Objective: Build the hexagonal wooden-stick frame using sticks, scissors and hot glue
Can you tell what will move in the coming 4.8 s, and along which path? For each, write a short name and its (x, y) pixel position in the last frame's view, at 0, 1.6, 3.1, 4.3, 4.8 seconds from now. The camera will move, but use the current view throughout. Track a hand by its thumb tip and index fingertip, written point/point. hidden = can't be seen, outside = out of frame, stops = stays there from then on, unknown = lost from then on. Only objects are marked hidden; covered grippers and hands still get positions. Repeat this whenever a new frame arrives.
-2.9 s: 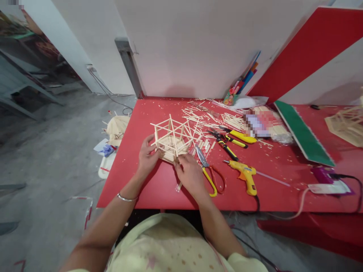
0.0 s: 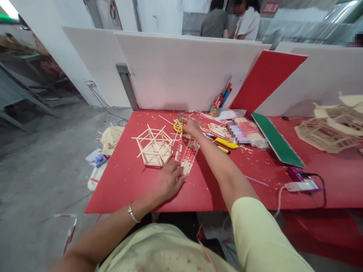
small bunch of sleeved wooden sticks: (188, 155) (188, 155) (185, 159) (188, 165) (185, 173)
left hand: (184, 174)/(184, 168) (144, 160)/(146, 160) (174, 179)/(171, 181) (182, 172)/(179, 179) (177, 179)/(179, 183)

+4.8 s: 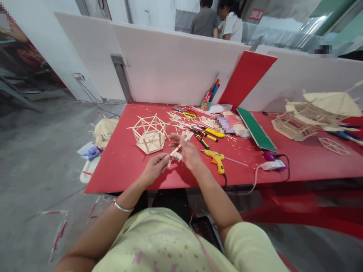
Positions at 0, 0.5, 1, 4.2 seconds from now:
left hand: (172, 154)/(174, 160) (71, 247)/(76, 235) (169, 158)/(169, 157) (176, 141)/(173, 148)
right hand: (177, 139)/(169, 145) (183, 114)/(183, 125) (184, 133)/(188, 136) (175, 128)/(179, 134)

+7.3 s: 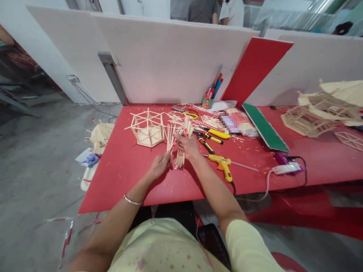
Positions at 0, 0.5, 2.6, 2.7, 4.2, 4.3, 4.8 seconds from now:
small bunch of sleeved wooden sticks: (183, 142) (183, 143) (178, 155) (178, 155) (184, 149) (183, 150) (177, 155)
empty clear-and-red plastic sleeves: hidden hidden hidden hidden (122, 156) (114, 158) (164, 153)
left hand: (170, 151)/(172, 164) (170, 149)/(170, 156) (173, 160)/(172, 165) (172, 158)/(170, 163) (129, 172)/(124, 176) (130, 171)/(125, 170) (175, 159)/(172, 161)
right hand: (172, 134)/(181, 139) (175, 132)/(175, 137) (184, 130)/(184, 133) (183, 130)/(181, 132) (189, 126)/(190, 133) (188, 125)/(189, 133) (182, 130)/(175, 133)

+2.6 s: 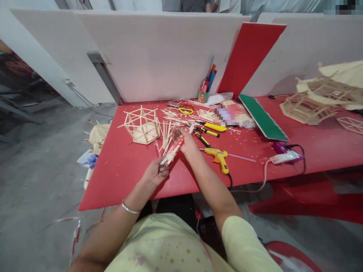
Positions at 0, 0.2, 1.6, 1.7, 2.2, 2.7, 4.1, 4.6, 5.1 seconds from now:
small bunch of sleeved wooden sticks: (173, 150) (172, 150) (178, 144) (178, 145) (172, 150) (174, 147) (172, 149) (173, 148) (169, 152)
empty clear-and-red plastic sleeves: hidden hidden (117, 154) (108, 156) (157, 149) (152, 149) (151, 158) (154, 147) (152, 146)
left hand: (168, 156)/(166, 160) (165, 153)/(164, 158) (123, 169)/(119, 173) (124, 168)/(120, 167) (169, 154)/(166, 156) (163, 151)/(160, 153) (167, 156)/(162, 161) (165, 152)/(162, 158) (167, 149)/(163, 152)
right hand: (178, 125)/(178, 128) (176, 125)/(175, 127) (182, 120)/(184, 127) (181, 120)/(183, 128) (175, 124)/(168, 128) (166, 132)/(166, 136) (181, 121)/(174, 127) (180, 122)/(176, 127) (169, 128)/(164, 133)

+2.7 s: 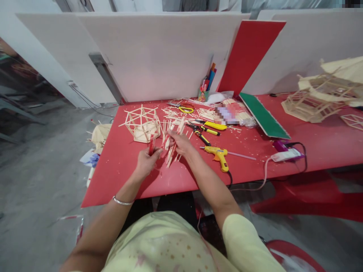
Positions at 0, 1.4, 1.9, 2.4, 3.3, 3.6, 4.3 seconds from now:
small bunch of sleeved wooden sticks: (173, 145) (172, 147) (173, 146) (168, 150) (179, 139) (176, 143) (176, 141)
empty clear-and-red plastic sleeves: (151, 147) (151, 156) (154, 145) (152, 144) (120, 169) (132, 164) (155, 153)
left hand: (163, 149)/(160, 151) (166, 154)/(162, 158) (165, 149)/(162, 155) (166, 146)/(162, 150) (129, 175)/(121, 184) unknown
right hand: (165, 130)/(165, 134) (180, 119)/(173, 125) (180, 120)/(175, 125) (168, 126)/(163, 131) (186, 117)/(181, 120) (180, 122)/(176, 124) (178, 122)/(178, 127)

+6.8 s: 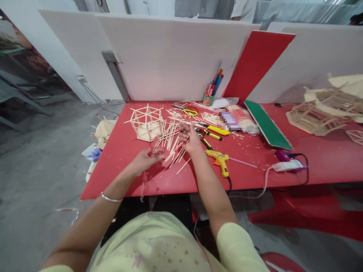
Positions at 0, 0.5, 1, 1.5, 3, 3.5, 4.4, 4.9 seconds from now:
small bunch of sleeved wooden sticks: (178, 150) (176, 148) (171, 144) (176, 145) stops
empty clear-and-red plastic sleeves: (147, 162) (159, 160) (154, 158) (133, 156) (139, 151) hidden hidden hidden
large plastic pack of wooden sticks: (243, 119) (243, 119) (243, 119) (243, 119) (221, 106) (184, 137) (163, 147) (157, 146)
left hand: (164, 157)/(162, 154) (172, 151)/(168, 155) (170, 148)/(168, 156) (148, 147)/(138, 158) (152, 136)/(147, 142) unknown
right hand: (190, 119)/(182, 124) (176, 126)/(168, 131) (176, 125)/(173, 136) (187, 119)/(189, 121) (232, 115)/(229, 119) (197, 150)/(196, 144) (167, 161)/(169, 150) (162, 156)/(165, 148)

